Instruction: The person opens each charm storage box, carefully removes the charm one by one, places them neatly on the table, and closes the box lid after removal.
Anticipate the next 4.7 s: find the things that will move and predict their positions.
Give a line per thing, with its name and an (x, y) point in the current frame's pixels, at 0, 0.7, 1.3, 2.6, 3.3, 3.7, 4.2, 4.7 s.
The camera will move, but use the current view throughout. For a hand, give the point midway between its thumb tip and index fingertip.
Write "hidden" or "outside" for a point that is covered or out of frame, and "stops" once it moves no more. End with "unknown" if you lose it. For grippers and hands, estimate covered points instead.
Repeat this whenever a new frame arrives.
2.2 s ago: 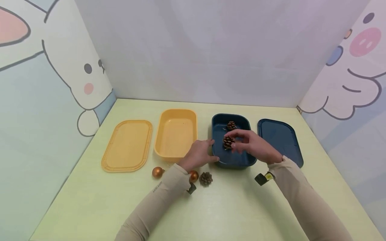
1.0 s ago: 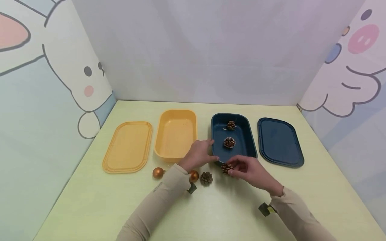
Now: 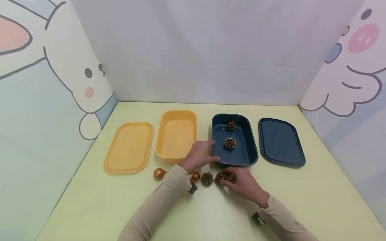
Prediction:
right hand: (222, 182) (223, 184) (223, 183) (230, 153) (229, 132) (229, 138) (228, 143) (228, 142)

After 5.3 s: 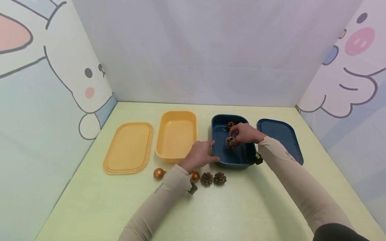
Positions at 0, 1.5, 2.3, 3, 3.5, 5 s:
white-tipped pine cone: (231, 142) (234, 144) (235, 160) (233, 176) stops
right hand: (230, 142) (234, 147) (237, 162) (234, 181) stops

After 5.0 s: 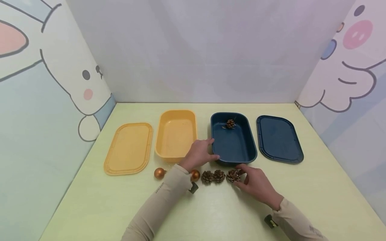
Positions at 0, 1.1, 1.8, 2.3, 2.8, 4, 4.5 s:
right hand: (236, 178) (239, 176) (238, 138) (226, 117) (226, 115) (228, 124) (226, 122)

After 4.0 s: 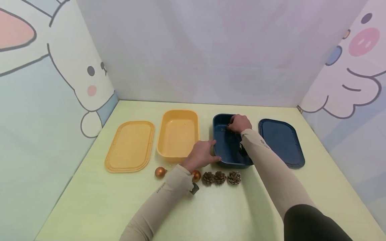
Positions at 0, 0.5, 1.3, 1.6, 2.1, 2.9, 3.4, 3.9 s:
small pine cone with gold string: (231, 125) (230, 124) (235, 123) (233, 126) (237, 133) (247, 157) (249, 169) (249, 177)
right hand: (231, 125) (228, 124) (232, 126) (233, 127) (238, 136) (249, 160) (251, 172) (250, 180)

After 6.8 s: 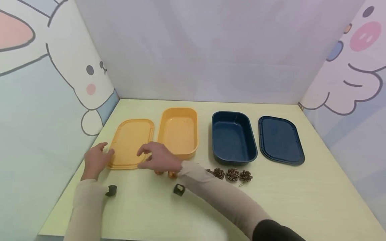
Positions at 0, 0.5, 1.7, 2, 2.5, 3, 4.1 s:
yellow box lid: (131, 143) (131, 143) (124, 134) (115, 127) (122, 113) (127, 109) (159, 123)
left hand: (106, 148) (107, 152) (91, 136) (76, 128) (83, 117) (103, 121) (136, 122)
right hand: (136, 164) (126, 169) (121, 141) (125, 128) (143, 116) (148, 114) (177, 113)

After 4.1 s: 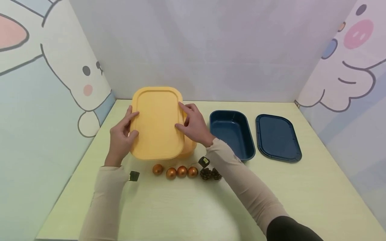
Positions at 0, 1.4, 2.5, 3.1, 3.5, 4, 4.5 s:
yellow box lid: (157, 123) (175, 128) stops
left hand: (134, 122) (157, 124) (157, 124) (158, 124) (157, 125) (159, 124) (200, 122)
right hand: (176, 112) (191, 124) (193, 127) (194, 127) (194, 127) (193, 122) (204, 115)

